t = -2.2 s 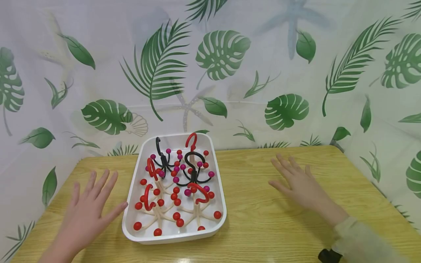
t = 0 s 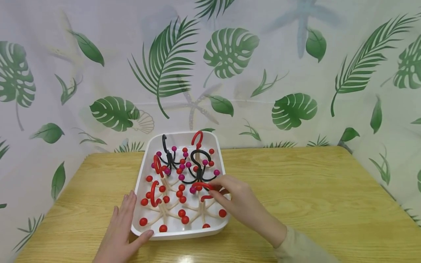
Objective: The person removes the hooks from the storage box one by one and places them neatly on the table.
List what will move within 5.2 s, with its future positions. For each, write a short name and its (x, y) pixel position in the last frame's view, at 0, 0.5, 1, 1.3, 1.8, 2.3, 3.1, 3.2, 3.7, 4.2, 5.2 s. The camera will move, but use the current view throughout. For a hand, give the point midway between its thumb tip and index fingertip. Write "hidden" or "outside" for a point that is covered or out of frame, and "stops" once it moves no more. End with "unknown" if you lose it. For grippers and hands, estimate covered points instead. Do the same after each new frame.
beige multi-arm hook with red top and red balls: (203, 205) (203, 205) (203, 196) (225, 180) (246, 155) (247, 152) (241, 149) stops
right hand: (215, 186) (215, 185) (220, 175) (240, 158) (258, 136) (257, 134) (251, 134) (250, 133) (250, 133) (249, 132) (210, 153)

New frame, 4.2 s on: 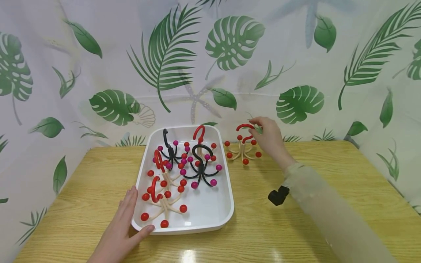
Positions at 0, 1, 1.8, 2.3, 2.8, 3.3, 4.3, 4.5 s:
black multi-arm hook with magenta balls: (201, 166) (201, 166) (201, 166) (201, 160) (213, 154) (242, 146) (281, 138) (282, 139)
right hand: (252, 127) (212, 149) (212, 148) (213, 142) (228, 134) (260, 125) (295, 121) (294, 122)

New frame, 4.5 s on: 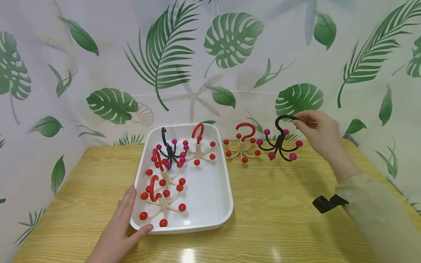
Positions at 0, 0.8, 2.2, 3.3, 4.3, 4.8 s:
black multi-arm hook with magenta balls: (281, 137) (275, 144) stops
right hand: (294, 120) (285, 127) (284, 128) (285, 128) (254, 129) (212, 150)

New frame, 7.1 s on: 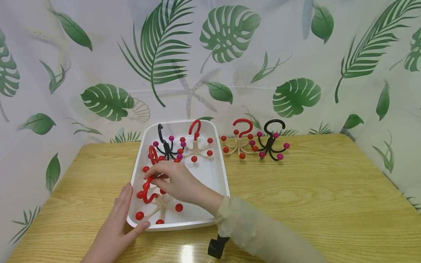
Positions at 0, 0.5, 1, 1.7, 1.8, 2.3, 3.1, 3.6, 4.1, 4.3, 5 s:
beige multi-arm hook with red top and red balls: (159, 199) (157, 195) (164, 190) (199, 164) (203, 161) (225, 155) (245, 155) (246, 157) (243, 160) stops
right hand: (160, 176) (161, 172) (172, 161) (206, 138) (211, 136) (233, 131) (253, 133) (253, 136) (251, 140) stops

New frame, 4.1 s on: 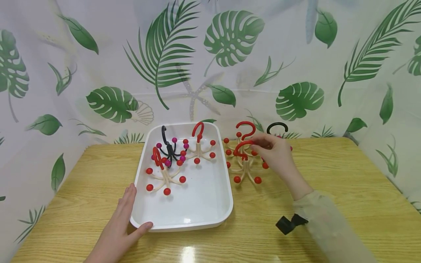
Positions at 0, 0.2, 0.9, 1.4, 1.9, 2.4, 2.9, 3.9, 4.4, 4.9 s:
right hand: (254, 143) (253, 143) (254, 145) (255, 146) (250, 143) (232, 141) (206, 146) (171, 159) (168, 162) (168, 162)

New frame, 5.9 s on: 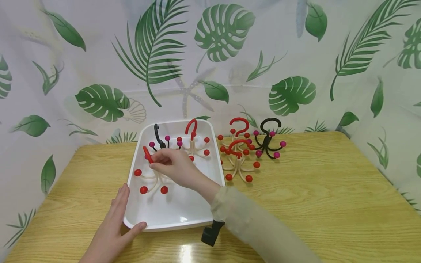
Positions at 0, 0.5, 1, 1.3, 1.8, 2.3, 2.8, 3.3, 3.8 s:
beige multi-arm hook with red top and red balls: (157, 170) (162, 176) (168, 177) (185, 173) (214, 169) (239, 165) (269, 161) (278, 156) (277, 154)
right hand: (162, 162) (171, 167) (180, 164) (196, 158) (228, 152) (255, 145) (281, 138) (288, 135) (286, 136)

